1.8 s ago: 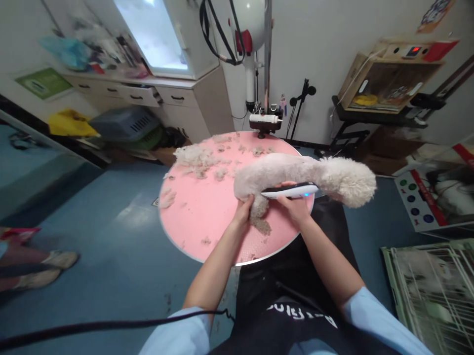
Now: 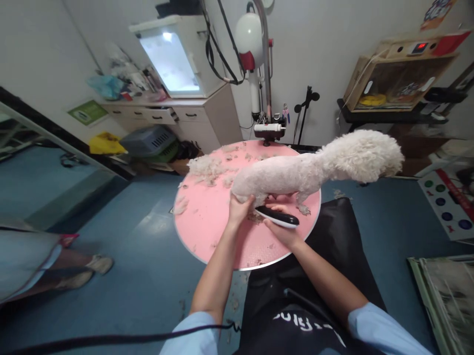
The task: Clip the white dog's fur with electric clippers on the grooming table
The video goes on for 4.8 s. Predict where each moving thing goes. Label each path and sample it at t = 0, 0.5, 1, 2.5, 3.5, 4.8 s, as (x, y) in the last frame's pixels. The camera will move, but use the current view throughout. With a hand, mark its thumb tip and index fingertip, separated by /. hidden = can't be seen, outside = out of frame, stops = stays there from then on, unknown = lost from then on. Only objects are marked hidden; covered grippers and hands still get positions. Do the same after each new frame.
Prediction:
black and white electric clippers: (278, 217) (269, 216) (259, 224) (274, 210) (275, 202) (267, 208)
white dog: (296, 174) (290, 170) (284, 170) (279, 170) (281, 167) hidden
left hand: (253, 195)/(242, 189) (249, 192)/(238, 189) (245, 190)/(238, 188) (245, 193)/(230, 186) (243, 190)/(235, 182) unknown
right hand: (263, 218)/(270, 209) (256, 221)/(263, 210) (248, 228)/(255, 215) (263, 210)/(270, 204) (263, 203)/(272, 195) (255, 208)/(267, 200)

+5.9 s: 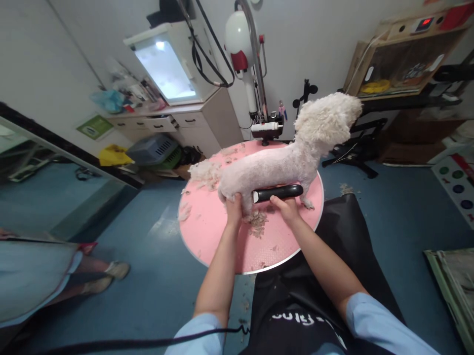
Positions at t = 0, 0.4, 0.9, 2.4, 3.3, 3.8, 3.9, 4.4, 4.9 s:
black and white electric clippers: (278, 193) (272, 199) (275, 202) (268, 213) (277, 221) (266, 240) (271, 239) (279, 224) (281, 226)
left hand: (237, 192)/(233, 184) (235, 191)/(232, 185) (246, 190)/(234, 182) (233, 182)/(237, 182) (248, 195)/(248, 193) (256, 205)/(254, 201) (258, 208)/(256, 203) (260, 212)/(256, 212) (258, 209)/(255, 210)
right hand: (270, 197)/(272, 190) (267, 199)/(269, 196) (263, 204)/(266, 201) (259, 220)/(261, 210) (266, 228)/(269, 216) (254, 244)/(263, 229) (255, 244)/(265, 229) (265, 230)/(272, 220) (265, 232)/(274, 219)

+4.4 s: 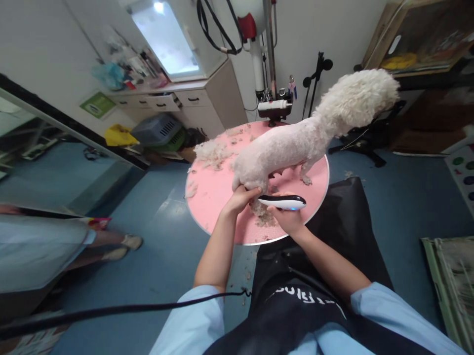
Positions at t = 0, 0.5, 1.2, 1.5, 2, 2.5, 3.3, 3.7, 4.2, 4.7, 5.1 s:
black and white electric clippers: (282, 202) (284, 203) (293, 187) (281, 194) (275, 197) (272, 203) (263, 221) (261, 223) (270, 213) (275, 213) (267, 219)
white dog: (295, 143) (295, 143) (294, 144) (292, 143) (288, 143) (287, 144) (284, 147) (282, 146) (280, 145) stops
left hand: (264, 190)/(259, 191) (262, 187)/(259, 189) (260, 181)/(255, 185) (256, 182)/(253, 177) (254, 181)/(253, 179) (261, 188)/(256, 180) (261, 189)/(258, 187) (263, 189)/(259, 188) (263, 189)/(260, 188) (264, 189)/(261, 189) (263, 188)/(261, 193)
right hand: (268, 207)/(275, 198) (268, 208)/(278, 197) (276, 190)/(288, 181) (269, 199)/(279, 190) (266, 202)/(271, 192) (263, 209)/(268, 197) (260, 220)/(259, 213) (259, 223)/(257, 214) (261, 217)/(267, 207) (261, 219)/(270, 208) (261, 221)/(260, 212)

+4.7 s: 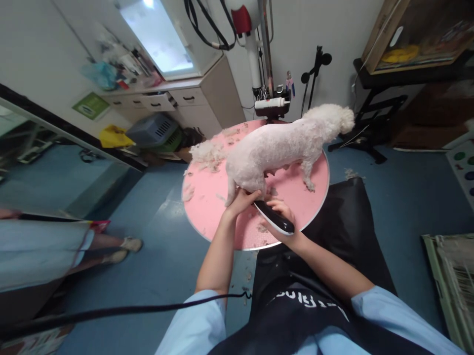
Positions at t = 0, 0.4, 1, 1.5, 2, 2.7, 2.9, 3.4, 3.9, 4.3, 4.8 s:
black and white electric clippers: (274, 218) (266, 223) (278, 207) (282, 198) (271, 208) (251, 235) (251, 232) (248, 233) (249, 233) (251, 233) (252, 237)
left hand: (263, 193)/(260, 192) (262, 191)/(260, 196) (260, 191)/(259, 196) (259, 190)/(260, 192) (262, 190)/(258, 191) (264, 199)/(258, 202) (264, 200)/(258, 202) (264, 202)/(257, 204) stops
right hand: (260, 224)/(269, 212) (260, 225)/(259, 216) (266, 212)/(272, 200) (270, 206)/(274, 196) (263, 213)/(266, 204) (255, 235)/(245, 221) (254, 234)/(246, 220) (254, 237)/(245, 223) (254, 235)/(246, 221) (256, 235)/(247, 224) (257, 238)/(247, 226)

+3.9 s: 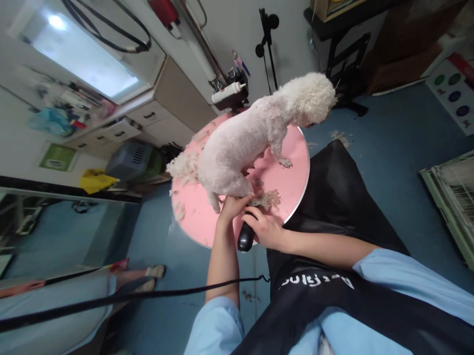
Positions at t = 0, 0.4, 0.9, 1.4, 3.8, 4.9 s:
black and white electric clippers: (247, 230) (249, 229) (251, 232) (271, 193) (247, 236) (252, 232)
left hand: (253, 195)/(246, 200) (253, 196)/(245, 202) (252, 197)/(245, 203) (250, 194)/(245, 196) (255, 197)/(252, 198) (259, 197)/(254, 205)
right hand: (252, 229)/(241, 219) (255, 229)/(243, 221) (256, 231)/(243, 224) (258, 200)/(260, 191) (253, 231)/(243, 224) (258, 230)/(248, 222)

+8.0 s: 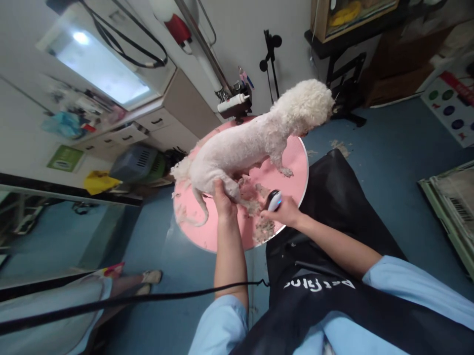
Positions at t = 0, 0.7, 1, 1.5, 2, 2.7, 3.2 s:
black and white electric clippers: (273, 202) (277, 184) (258, 214) (251, 182) (256, 187) (259, 193) (266, 173)
left hand: (217, 177)/(223, 174) (221, 180)/(216, 177) (207, 181)/(212, 177) (194, 182)/(220, 177) (190, 177)/(217, 173) (194, 174)/(220, 173) (202, 178)/(223, 171)
right hand: (263, 210)/(268, 205) (266, 194)/(273, 184) (250, 229)/(254, 221) (244, 190)/(248, 184) (248, 188)/(254, 185) (250, 197)/(256, 190) (259, 179)/(259, 175)

